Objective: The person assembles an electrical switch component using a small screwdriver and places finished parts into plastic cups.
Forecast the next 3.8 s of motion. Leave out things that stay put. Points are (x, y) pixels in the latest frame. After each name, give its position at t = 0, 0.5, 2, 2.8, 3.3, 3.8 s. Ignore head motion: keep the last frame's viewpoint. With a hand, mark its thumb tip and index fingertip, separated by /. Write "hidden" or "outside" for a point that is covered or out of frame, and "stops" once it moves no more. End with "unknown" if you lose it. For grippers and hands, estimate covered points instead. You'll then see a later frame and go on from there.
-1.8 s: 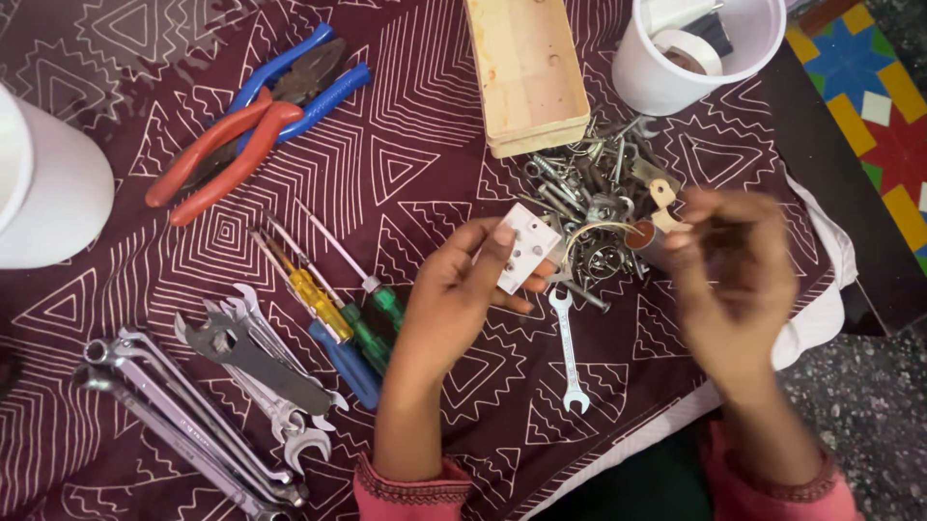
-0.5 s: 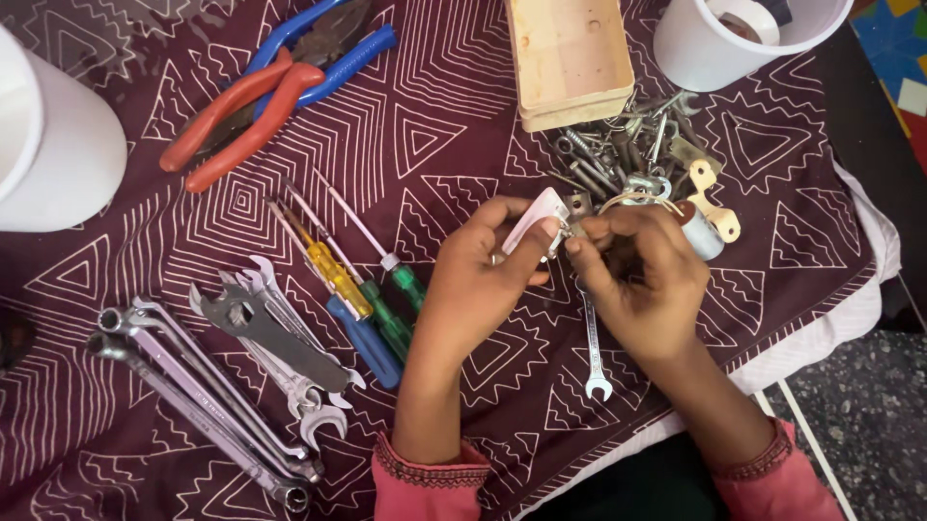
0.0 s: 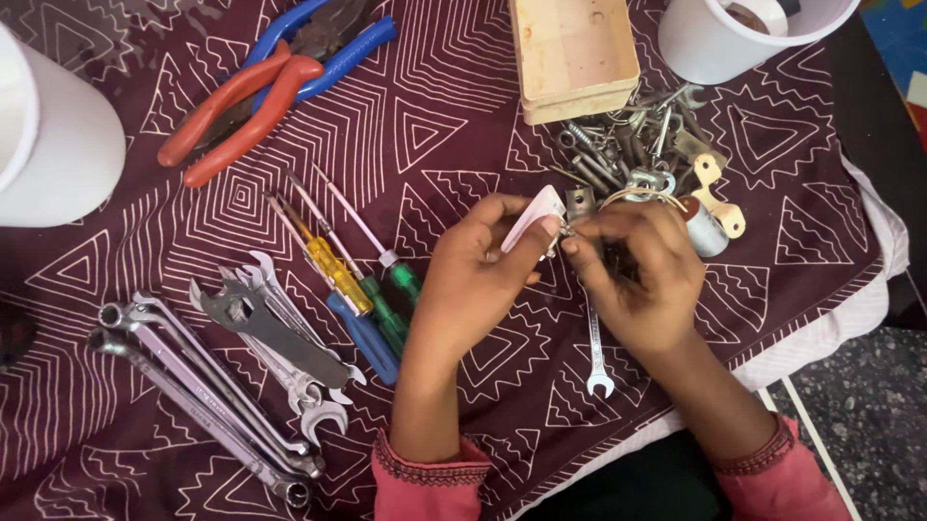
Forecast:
white electrical switch: (537, 216) (536, 226) (548, 243) (549, 246) stops
left hand: (550, 221)/(551, 216) (551, 233)/(547, 193) (547, 258)/(566, 208) (555, 269)/(560, 213) (539, 269)/(554, 212) (545, 265)/(569, 216)

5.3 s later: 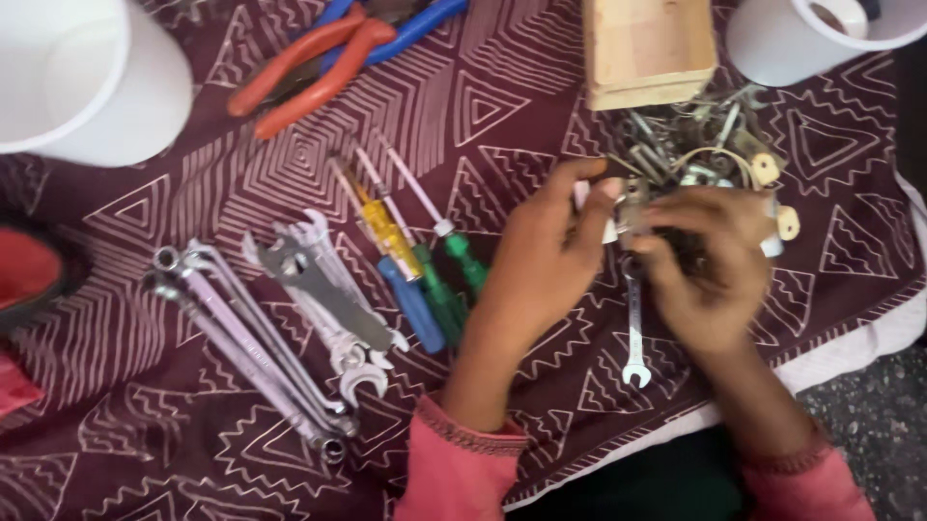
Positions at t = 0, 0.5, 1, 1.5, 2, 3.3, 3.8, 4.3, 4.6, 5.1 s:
white electrical switch: (604, 211) (598, 191) (599, 181) (600, 190) (575, 195) (573, 196) (569, 191) (561, 194) (577, 202) (586, 207)
yellow-handled screwdriver: (381, 224) (381, 224) (381, 224) (383, 232) (770, 249) (759, 255) (753, 247) (722, 246) (764, 252) (660, 266)
left hand: (613, 189)/(598, 165) (603, 173)/(585, 145) (602, 175)/(592, 145) (612, 177)/(604, 157) (594, 161)/(620, 174) (598, 169)/(613, 174) (590, 159)/(600, 167) (585, 159)/(587, 175) (601, 174)/(605, 187) (614, 186)/(615, 194)
right hand: (634, 236)/(658, 221) (399, 311)/(410, 270) (336, 296)/(334, 249) (418, 270)/(390, 226) (787, 257)/(769, 247) (754, 261)/(779, 240) (746, 255)/(792, 230) (734, 252)/(794, 229) (749, 255)/(758, 227) (620, 255)/(627, 245)

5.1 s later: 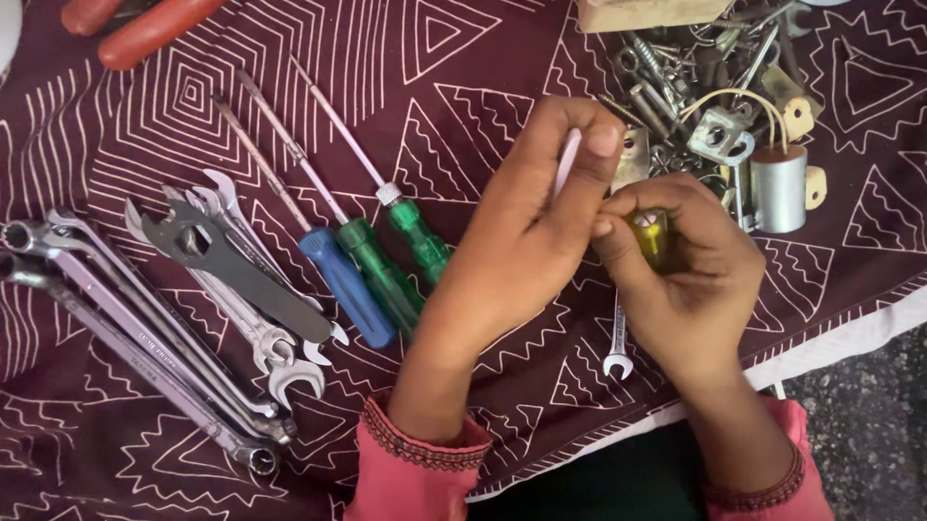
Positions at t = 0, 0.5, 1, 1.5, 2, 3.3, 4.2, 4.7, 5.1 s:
white electrical switch: (568, 159) (565, 162) (561, 166) (554, 166) (566, 170) (556, 170) (521, 157) (566, 175) (565, 172)
yellow-handled screwdriver: (650, 236) (631, 231) (638, 233) (634, 236) (636, 241) (621, 236) (607, 217) (634, 243) (630, 250)
left hand: (613, 137)/(609, 139) (610, 139)/(603, 146) (600, 142)/(602, 143) (597, 144)/(593, 144) (611, 150)/(610, 150) (593, 141)/(594, 150) (560, 107)/(559, 119) (621, 153)/(613, 137) (609, 142)/(607, 148)
right hand: (603, 220)/(615, 208) (602, 230)/(629, 208) (598, 237)/(662, 200) (594, 241)/(662, 204) (604, 233)/(680, 200) (579, 226)/(612, 214) (560, 240)/(585, 226) (586, 224)/(611, 209) (589, 230)/(621, 228)

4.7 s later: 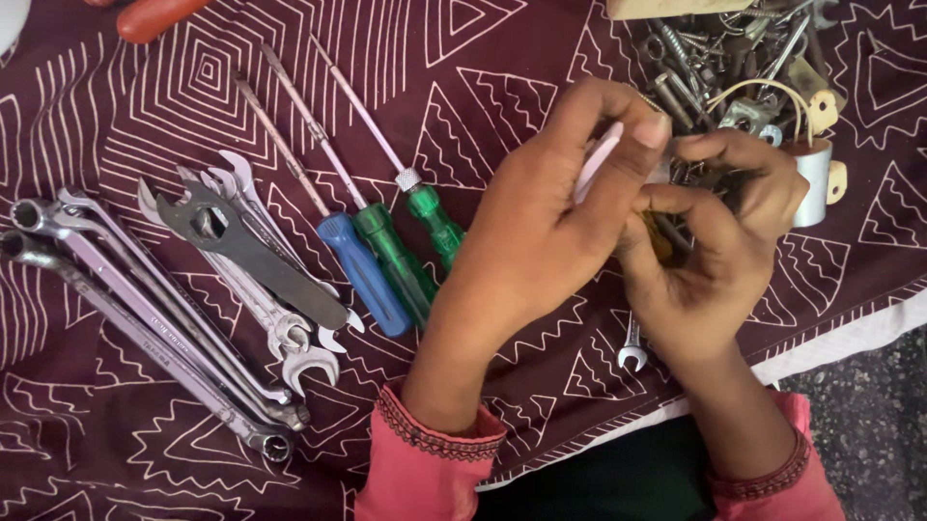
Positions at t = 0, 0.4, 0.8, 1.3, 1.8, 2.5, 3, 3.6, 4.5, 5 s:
white electrical switch: (597, 161) (593, 158) (547, 131) (545, 120) (547, 117) (537, 116) (529, 112) (510, 107) (542, 112) (536, 109)
yellow-handled screwdriver: (659, 234) (654, 241) (634, 219) (832, 191) (818, 190) (794, 189) (765, 183) (770, 188) (715, 229) (618, 236)
left hand: (658, 138)/(647, 122) (645, 127)/(638, 135) (593, 85)/(596, 93) (590, 73)/(606, 89) (583, 76)/(605, 85) (572, 67)/(597, 79) (563, 59)/(566, 80) (534, 28)/(570, 79) (577, 43)/(602, 89) (571, 40)/(590, 86)
right hand: (609, 213)/(636, 199) (613, 219)/(645, 219) (598, 242)/(647, 197) (839, 185)/(852, 159) (833, 199)/(858, 180) (802, 197)/(832, 184) (760, 186)/(804, 174) (778, 197)/(813, 165) (754, 232)/(764, 212) (658, 203)/(709, 173)

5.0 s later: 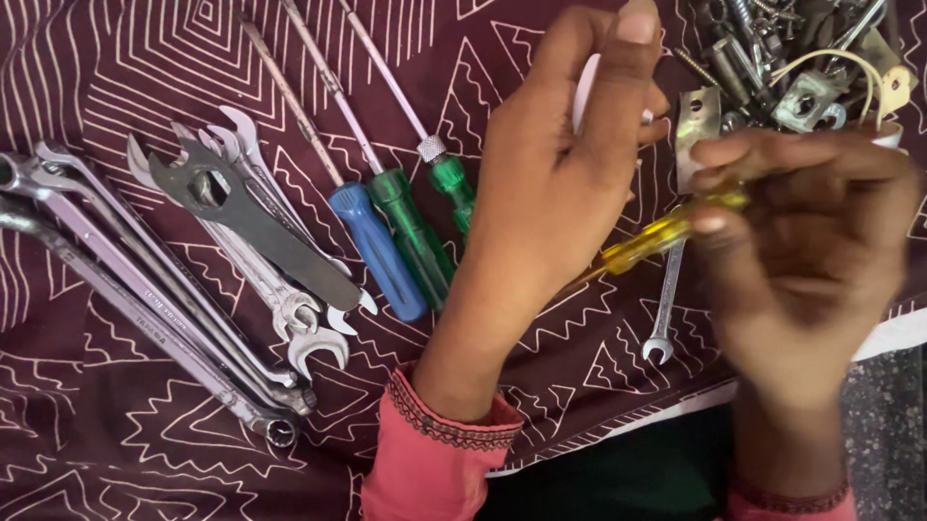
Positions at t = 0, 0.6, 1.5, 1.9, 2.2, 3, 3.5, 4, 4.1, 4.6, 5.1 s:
white electrical switch: (587, 93) (589, 102) (645, 122) (638, 125) (617, 113) (619, 122) (625, 119) (629, 119) (626, 118) (618, 114) (566, 90)
yellow-handled screwdriver: (659, 234) (894, 197) (725, 223) (716, 244) (768, 241) (861, 208) (856, 207) (853, 210) (851, 208) (844, 204) (832, 188)
left hand: (646, 14)/(646, 67) (641, 21)/(649, 62) (724, 75)/(702, 92) (714, 75)/(690, 101) (687, 50)/(671, 92) (605, 22)/(657, 55) (612, 37)/(665, 53) (618, 37)/(662, 68) (613, 33)/(658, 60) (595, 35)/(644, 60) (609, 27)/(632, 47)
right hand: (705, 200)/(770, 171) (794, 208)/(845, 161) (665, 193)/(695, 185) (658, 205)/(685, 196) (707, 211)/(722, 199) (905, 255)/(886, 240) (895, 247)/(880, 234) (890, 243)/(886, 231) (889, 243)/(889, 229) (880, 238)/(885, 225) (871, 220)/(884, 209)

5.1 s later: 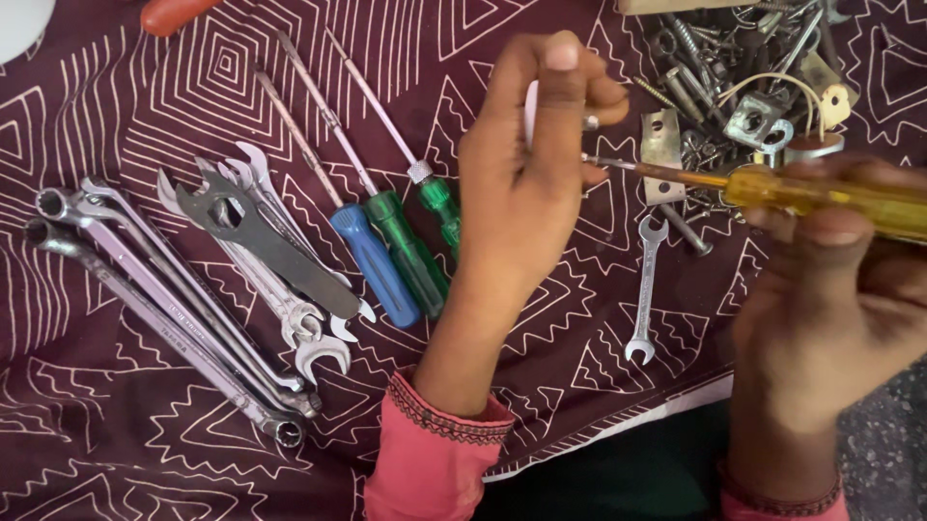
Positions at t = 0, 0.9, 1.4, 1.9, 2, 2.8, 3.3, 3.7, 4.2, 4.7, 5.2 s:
white electrical switch: (536, 111) (584, 149) (587, 131) (602, 139) (600, 139) (580, 124) (563, 111) (560, 94) (565, 87) (557, 92) (518, 93)
yellow-handled screwdriver: (782, 190) (850, 257) (702, 225) (697, 235) (689, 238) (807, 211) (774, 224) (790, 212) (787, 203) (785, 206) (741, 209)
left hand: (564, 58)/(593, 73) (585, 51)/(607, 96) (628, 89)/(642, 102) (657, 103)/(662, 119) (653, 105)/(658, 116) (572, 61)/(615, 62) (523, 50)/(608, 32) (520, 44)/(604, 42) (547, 76)/(581, 48) (584, 68)/(602, 51) (599, 58)/(603, 45)
right hand: (818, 218)/(830, 207) (787, 266)/(815, 241) (628, 223)/(664, 197) (636, 202)/(660, 195) (633, 201)/(659, 191) (850, 281)/(853, 241) (843, 276)/(829, 242) (835, 288)/(816, 260) (832, 295)/(806, 271) (839, 305)/(802, 284) (794, 236)/(751, 237)

